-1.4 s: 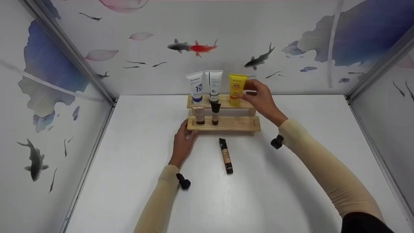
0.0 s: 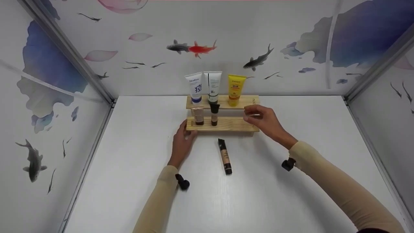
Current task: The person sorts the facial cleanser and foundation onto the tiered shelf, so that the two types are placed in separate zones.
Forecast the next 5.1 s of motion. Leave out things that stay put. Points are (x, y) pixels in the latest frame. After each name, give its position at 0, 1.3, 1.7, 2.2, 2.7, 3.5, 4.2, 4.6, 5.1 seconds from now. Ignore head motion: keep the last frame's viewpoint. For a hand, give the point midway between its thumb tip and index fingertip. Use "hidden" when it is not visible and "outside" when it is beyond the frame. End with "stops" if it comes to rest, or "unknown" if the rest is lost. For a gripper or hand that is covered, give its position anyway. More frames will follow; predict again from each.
right hand: (246, 114) (238, 136) (236, 139) (232, 143) (226, 145) (223, 147) (226, 148) (226, 148) (229, 148)

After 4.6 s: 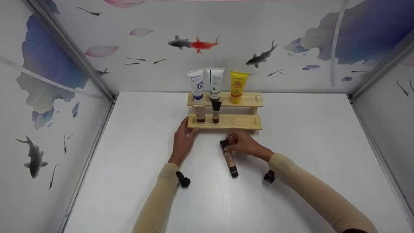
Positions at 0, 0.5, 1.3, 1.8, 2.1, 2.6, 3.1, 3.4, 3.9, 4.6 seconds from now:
beige foundation tube with black ends: (230, 159) (231, 159) (241, 150) (246, 143) (248, 136) (250, 127) (249, 119) (246, 116) (241, 113) (236, 113)
right hand: (228, 145) (231, 146) (243, 139) (249, 132) (252, 127) (254, 118) (254, 112) (252, 109) (245, 108) (240, 106)

